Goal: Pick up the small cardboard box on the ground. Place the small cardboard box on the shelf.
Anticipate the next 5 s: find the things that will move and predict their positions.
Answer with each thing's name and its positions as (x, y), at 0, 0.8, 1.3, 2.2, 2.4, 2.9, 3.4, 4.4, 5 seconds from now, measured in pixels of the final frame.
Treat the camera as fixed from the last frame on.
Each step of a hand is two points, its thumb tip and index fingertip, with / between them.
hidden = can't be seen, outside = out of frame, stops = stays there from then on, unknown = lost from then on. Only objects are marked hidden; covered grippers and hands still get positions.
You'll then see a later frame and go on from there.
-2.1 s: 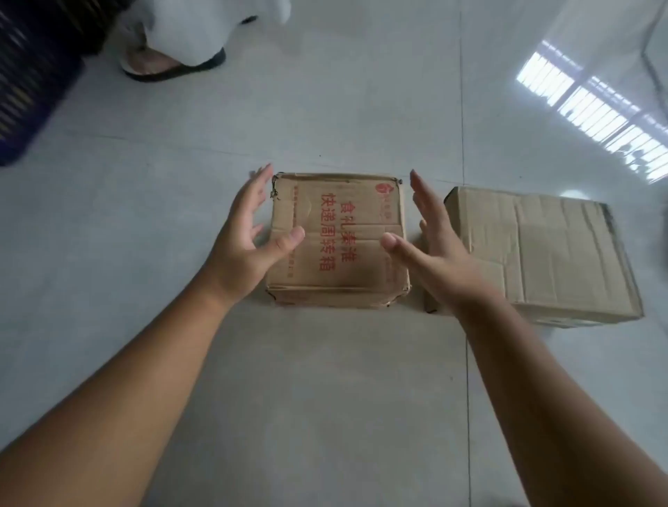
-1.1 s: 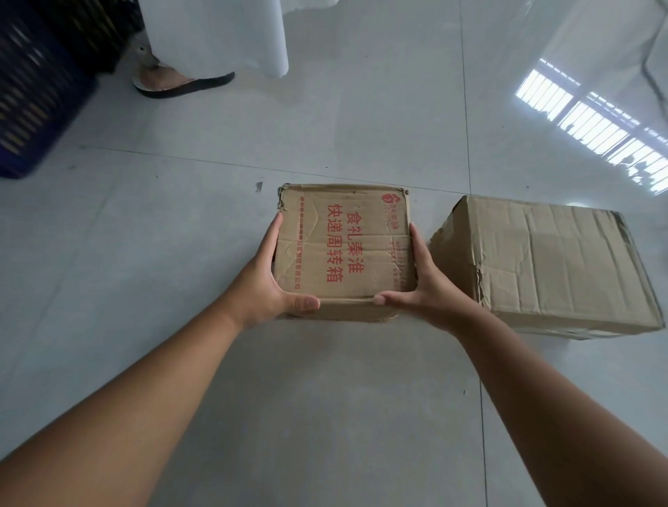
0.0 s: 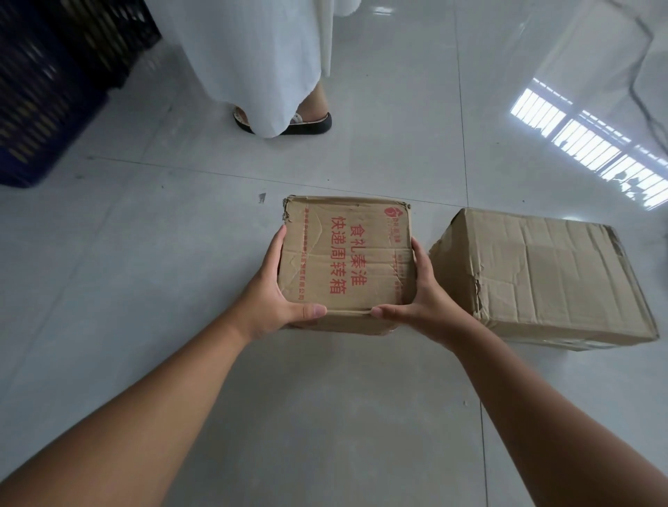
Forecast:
small cardboard box with red print: (347, 263) (346, 251) (350, 260) (336, 280) (336, 279) (336, 280) (340, 267) hidden hidden
left hand: (319, 313)/(286, 230) (286, 235)/(291, 216) (291, 292)/(277, 232) (312, 333)/(272, 249) (299, 331)/(274, 246) (301, 331)/(277, 245) (309, 331)/(275, 237) unknown
right hand: (372, 314)/(405, 239) (414, 241)/(410, 223) (397, 290)/(422, 230) (367, 349)/(404, 255) (368, 349)/(405, 254) (375, 352)/(406, 257) (368, 334)/(412, 241) unknown

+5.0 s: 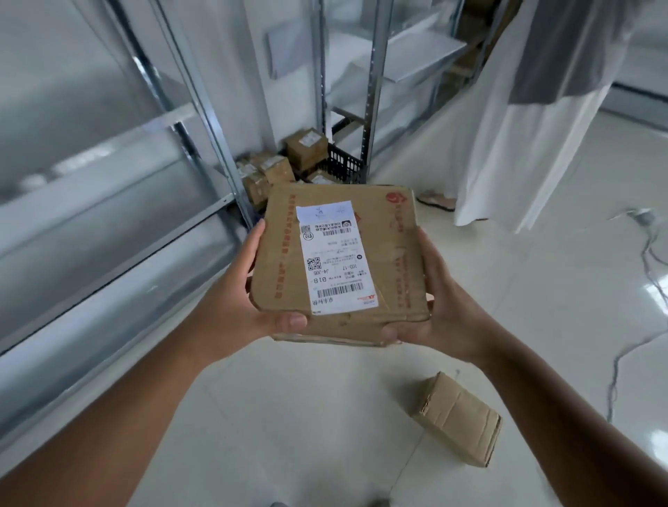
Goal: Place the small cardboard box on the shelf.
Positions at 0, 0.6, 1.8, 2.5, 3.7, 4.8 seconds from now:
small cardboard box with red print: (340, 263) outside outside outside outside outside
right hand: (378, 336)/(417, 223) outside outside outside outside outside

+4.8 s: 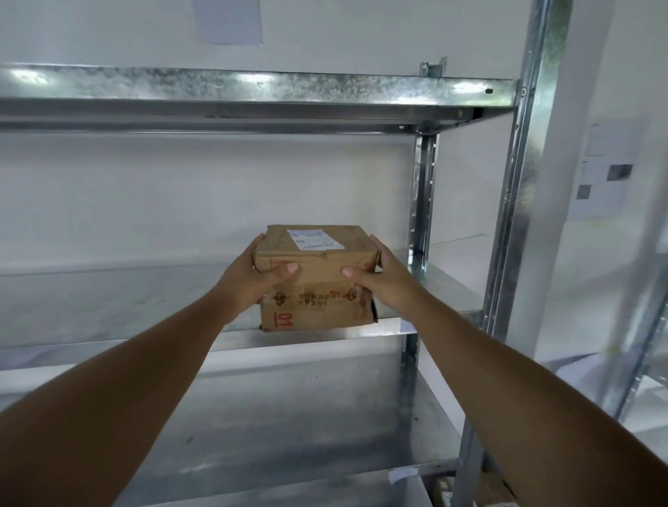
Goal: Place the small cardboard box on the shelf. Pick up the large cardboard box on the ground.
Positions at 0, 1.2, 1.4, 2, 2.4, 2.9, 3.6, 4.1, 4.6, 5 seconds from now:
left hand: (296, 266)/(288, 243) (297, 258)/(286, 238) (299, 260)/(268, 225) (279, 244)/(233, 154) (164, 356)/(115, 166) unknown
right hand: (341, 274)/(364, 235) (339, 262)/(361, 230) (338, 261)/(365, 224) (337, 253)/(372, 143) (264, 378)/(322, 165) unknown

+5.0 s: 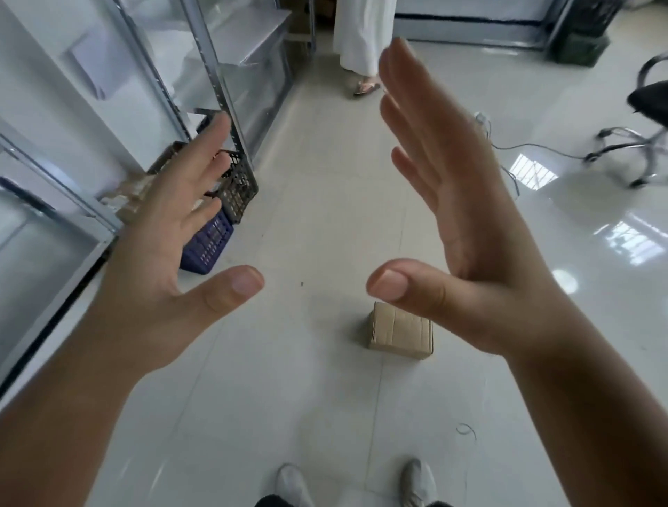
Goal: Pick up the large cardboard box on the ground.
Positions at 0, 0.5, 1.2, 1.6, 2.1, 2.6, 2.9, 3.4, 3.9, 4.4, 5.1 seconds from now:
left hand: (259, 271)/(233, 136) (544, 321)/(493, 224) (514, 263)/(474, 207) (461, 272)/(433, 241) (397, 314)/(385, 294) (389, 327)/(375, 306) (389, 328)/(375, 305) (386, 329)/(375, 307) (387, 314)/(377, 303) (387, 319)/(379, 299) (387, 324)/(383, 310)
right hand: (345, 272)/(414, 80) outside (598, 258)/(604, 196) (513, 269)/(515, 234) (436, 319)/(445, 299) (416, 337)/(432, 316) (417, 337)/(434, 316) (417, 336)/(431, 317) (437, 319)/(441, 315) (424, 328)/(438, 312) (427, 332)/(436, 321)

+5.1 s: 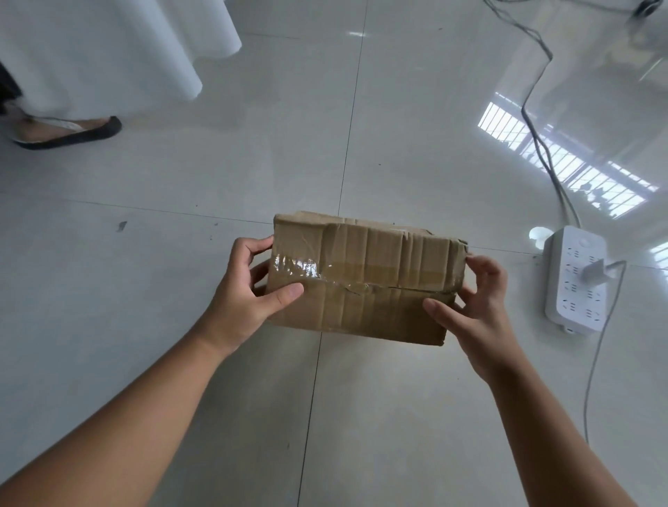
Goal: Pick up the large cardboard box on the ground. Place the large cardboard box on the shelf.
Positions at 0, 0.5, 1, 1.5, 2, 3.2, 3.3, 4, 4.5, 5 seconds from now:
large plain brown cardboard box: (364, 278) (358, 292) (353, 294) (353, 294) (353, 293) (403, 158) (442, 18) hidden hidden hidden
left hand: (299, 294)/(280, 249) (306, 305)/(272, 241) (299, 344)/(280, 268) (300, 340)/(278, 259) (298, 341)/(277, 262) (274, 350)/(177, 123) unknown
right hand: (426, 308)/(457, 268) (414, 326)/(451, 262) (408, 362)/(434, 282) (407, 362)/(436, 279) (407, 362)/(434, 280) outside/(617, 133) unknown

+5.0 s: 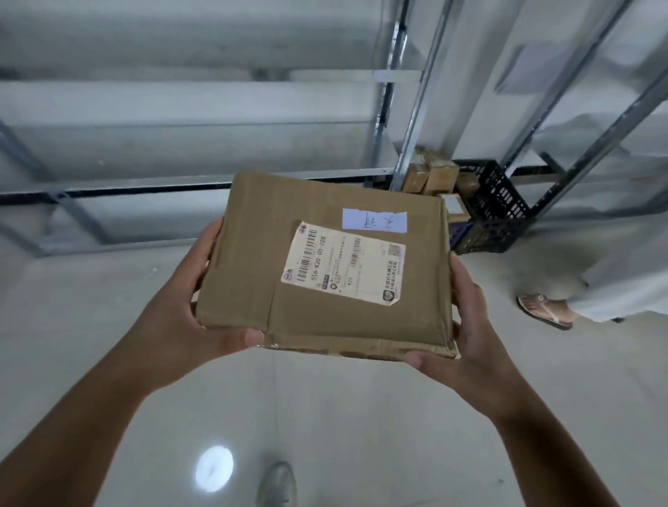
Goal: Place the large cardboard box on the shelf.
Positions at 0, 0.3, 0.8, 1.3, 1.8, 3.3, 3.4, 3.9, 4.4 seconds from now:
large plain brown cardboard box: (330, 267) (248, 174) outside outside outside outside outside outside (325, 13)
left hand: (264, 348)/(229, 214) (174, 257)/(128, 117) outside outside outside outside outside outside (306, 16)/outside
right hand: (407, 364)/(449, 253) (340, 268)/(390, 152) (356, 29)/outside outside outside outside outside outside (349, 32)/(354, 3)

